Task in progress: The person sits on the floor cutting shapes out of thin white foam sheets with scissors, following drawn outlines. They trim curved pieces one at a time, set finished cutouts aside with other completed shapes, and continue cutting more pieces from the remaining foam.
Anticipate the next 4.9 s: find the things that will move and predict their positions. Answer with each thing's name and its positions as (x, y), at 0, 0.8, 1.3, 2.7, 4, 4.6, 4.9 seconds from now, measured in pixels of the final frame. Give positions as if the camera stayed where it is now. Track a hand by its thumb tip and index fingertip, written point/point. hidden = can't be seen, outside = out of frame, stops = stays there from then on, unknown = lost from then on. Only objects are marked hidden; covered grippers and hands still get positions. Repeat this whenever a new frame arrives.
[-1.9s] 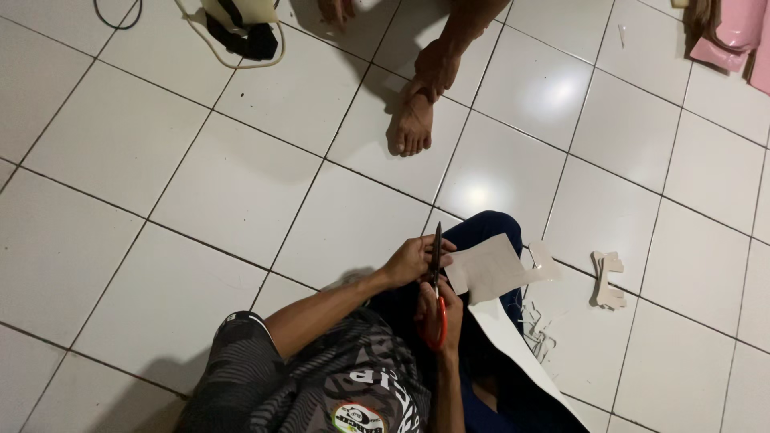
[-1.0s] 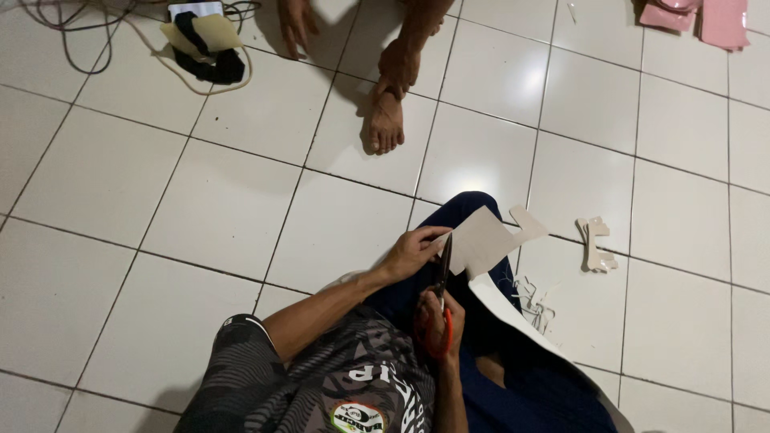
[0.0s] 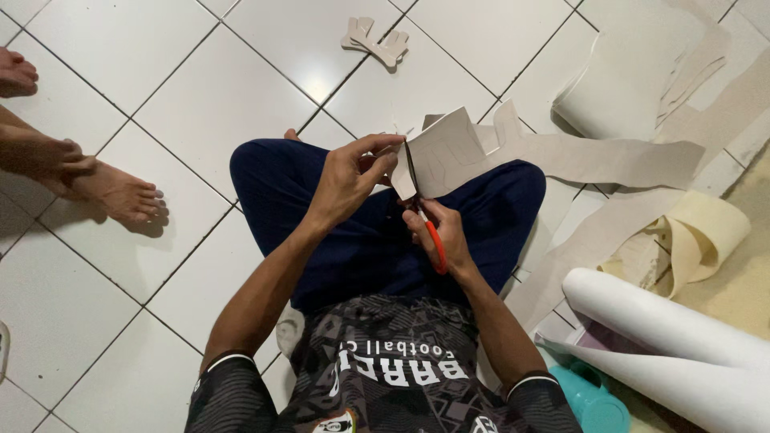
orange-handled scissors: (420, 207) (415, 226) (411, 227) (412, 232) (406, 232) (398, 211) (399, 210)
long white foam strip: (565, 156) (564, 193) (555, 184) (555, 182) (546, 176) (545, 164) (544, 160)
U-shaped foam cutout: (415, 174) (401, 195) (398, 182) (398, 191) (395, 202) (411, 185) (410, 185)
left hand: (394, 158)/(402, 139) (391, 185)/(398, 168) (390, 189)/(393, 175) (399, 188)/(385, 155) (367, 177)/(369, 165) (374, 179)/(373, 168) (370, 172)/(369, 161)
right hand: (407, 213)/(401, 203) (407, 232)/(395, 238) (402, 232)/(391, 238) (400, 229)/(393, 235) (392, 224)/(384, 233) (389, 218)/(381, 231) (388, 217)/(382, 229)

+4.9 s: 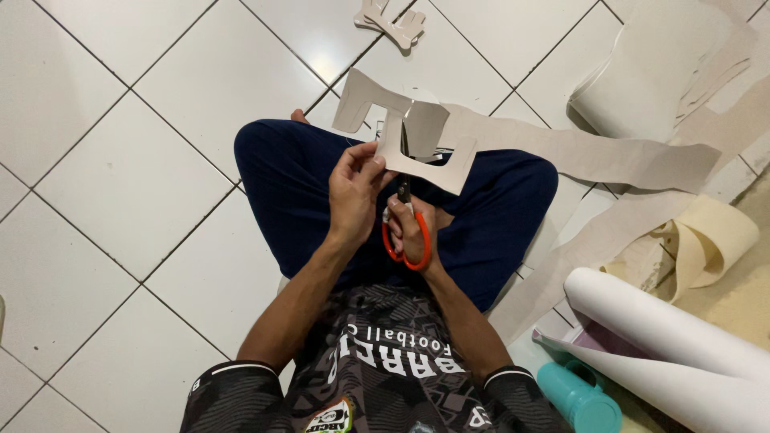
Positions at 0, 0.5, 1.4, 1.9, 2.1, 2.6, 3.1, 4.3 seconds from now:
orange-handled scissors: (405, 195) (394, 172) (415, 176) (450, 166) (426, 183) (417, 182) (423, 185) (434, 189)
long white foam strip: (553, 148) (554, 144) (567, 141) (520, 123) stops
U-shaped foam cutout: (417, 170) (372, 173) (348, 176) (369, 175) (347, 116) (351, 112) (358, 118) (388, 157)
left hand: (378, 156)/(377, 145) (358, 142)/(355, 146) (361, 138)/(351, 132) (406, 163)/(404, 155) (385, 133)/(372, 97) (394, 133)/(377, 90) (401, 140)/(386, 98) (415, 150)/(409, 135)
right hand: (395, 201)/(389, 213) (395, 184)/(384, 186) (406, 181)/(412, 201) (419, 171)/(423, 164) (411, 193)/(419, 170) (408, 187)/(398, 178) (412, 189)/(410, 202) (422, 189)/(406, 194)

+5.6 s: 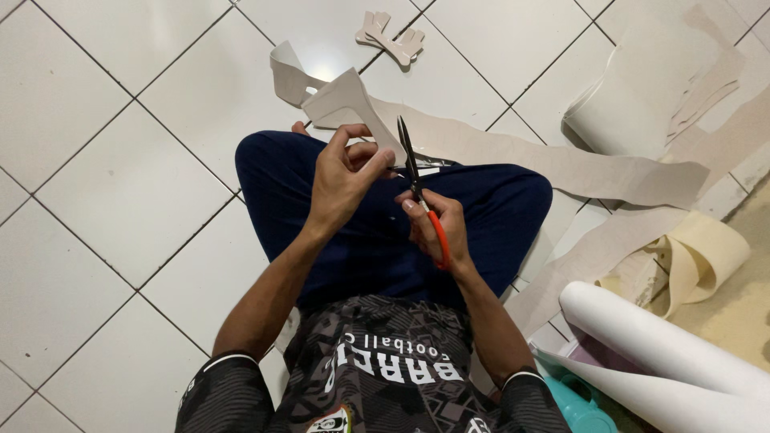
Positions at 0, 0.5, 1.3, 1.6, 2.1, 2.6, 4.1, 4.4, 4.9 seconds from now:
orange-handled scissors: (417, 192) (416, 193) (414, 195) (423, 199) (433, 206) (428, 209) (428, 201) (428, 204) (418, 188)
U-shaped foam cutout: (367, 114) (394, 119) (397, 128) (409, 140) (421, 161) (413, 184) (394, 201) (398, 194) (376, 181)
left hand: (389, 153)/(378, 133) (393, 162)/(386, 119) (394, 154)/(390, 123) (405, 168)/(402, 138) (416, 184)/(414, 148) (405, 157)/(402, 138) (404, 180)/(392, 128) (404, 174)/(383, 141) (400, 169)/(392, 136)
right hand: (408, 202)/(400, 205) (402, 202)/(395, 185) (405, 205)/(398, 208) (410, 202)/(400, 203) (413, 200)/(407, 198) (416, 211)/(403, 204) (417, 210)/(409, 213) (418, 210)/(411, 217) (408, 191)/(399, 183)

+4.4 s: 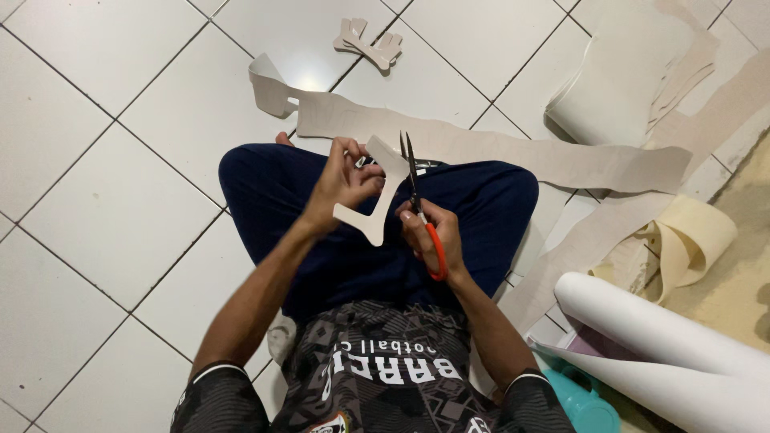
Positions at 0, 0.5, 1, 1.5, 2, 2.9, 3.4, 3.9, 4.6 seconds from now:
orange-handled scissors: (416, 204) (405, 190) (410, 197) (413, 199) (412, 190) (406, 185) (365, 189) (346, 187) (368, 189)
long white foam strip: (478, 147) (478, 147) (478, 147) (478, 147) (478, 147) (478, 147) (466, 136) (461, 130) (480, 133)
U-shaped foam cutout: (386, 196) (364, 185) (356, 172) (365, 176) (369, 180) (352, 42) stops
left hand: (389, 177)/(366, 146) (384, 172)/(375, 140) (383, 171)/(380, 139) (390, 172)/(393, 158) (387, 164)/(388, 147) (253, 21)/(233, 21) (244, 60)/(237, 57) (300, 109)/(290, 82) (344, 151)/(335, 122)
right hand: (407, 211)/(400, 219) (395, 193)/(385, 186) (401, 204)/(391, 206) (404, 207)/(391, 204) (401, 196)/(394, 211) (392, 187)/(405, 171) (351, 198)/(357, 201) (338, 190)/(332, 197) (359, 193)/(361, 210)

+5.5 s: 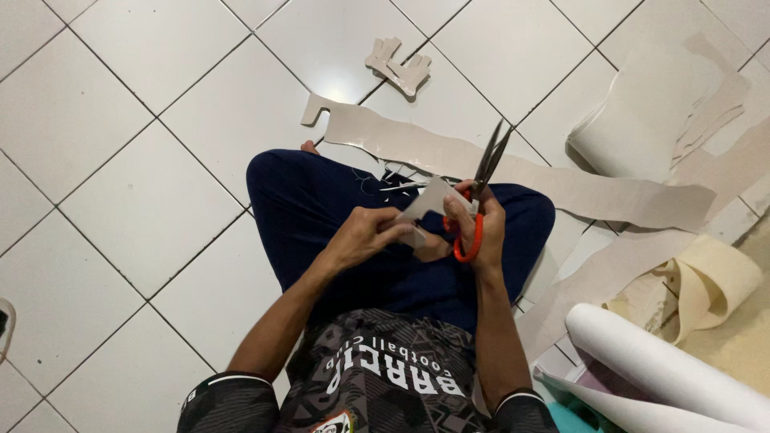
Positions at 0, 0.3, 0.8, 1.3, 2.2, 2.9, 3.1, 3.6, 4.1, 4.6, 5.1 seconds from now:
orange-handled scissors: (476, 192) (423, 216) (409, 214) (424, 218) (412, 212) (412, 215) (411, 216) (422, 219) (421, 214) (418, 219) (420, 220)
U-shaped foam cutout: (423, 202) (348, 144) (346, 146) (363, 118) (406, 131) (405, 138) (401, 142) (411, 175) (411, 161) (404, 161) (409, 164)
left hand: (409, 221)/(407, 204) (364, 160)/(365, 151) (366, 163)/(367, 155) (362, 152)/(351, 123) (393, 156)/(391, 121) (392, 162)/(391, 132) (382, 152)/(388, 137) (398, 176)/(405, 162) (399, 179)/(402, 171) (400, 178)/(396, 157) (407, 185)/(406, 152)
right hand: (449, 201)/(456, 193) (413, 219)/(407, 209) (404, 218)/(392, 222) (404, 223)/(410, 228) (403, 221)/(396, 216) (401, 221)/(402, 233) (400, 225)/(400, 235) (410, 220)/(398, 222) (414, 218)/(399, 223) (408, 223)/(399, 228) (408, 220)/(400, 224)

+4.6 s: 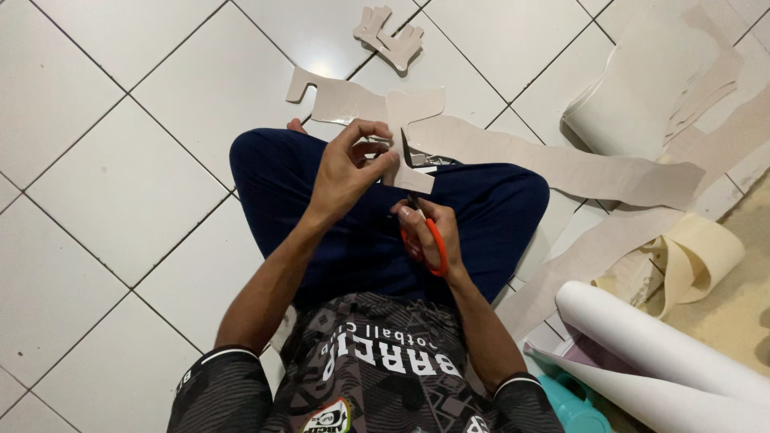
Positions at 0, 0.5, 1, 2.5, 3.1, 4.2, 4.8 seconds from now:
orange-handled scissors: (414, 202) (415, 203) (419, 208) (430, 203) (421, 196) (422, 215) (466, 195)
U-shaped foam cutout: (398, 141) (405, 144) (406, 153) (422, 193) (441, 178) (368, 204) (384, 211)
left hand: (395, 159)/(390, 137) (403, 166)/(402, 132) (404, 167)/(400, 130) (404, 164)/(405, 149) (402, 166)/(398, 153) (382, 168)/(382, 153) (401, 182)/(415, 186)
right hand: (403, 206)/(394, 212) (403, 203)/(395, 207) (405, 208)/(396, 218) (417, 209)/(403, 209) (414, 203)/(399, 209) (409, 224)/(405, 219) (430, 209)/(438, 195)

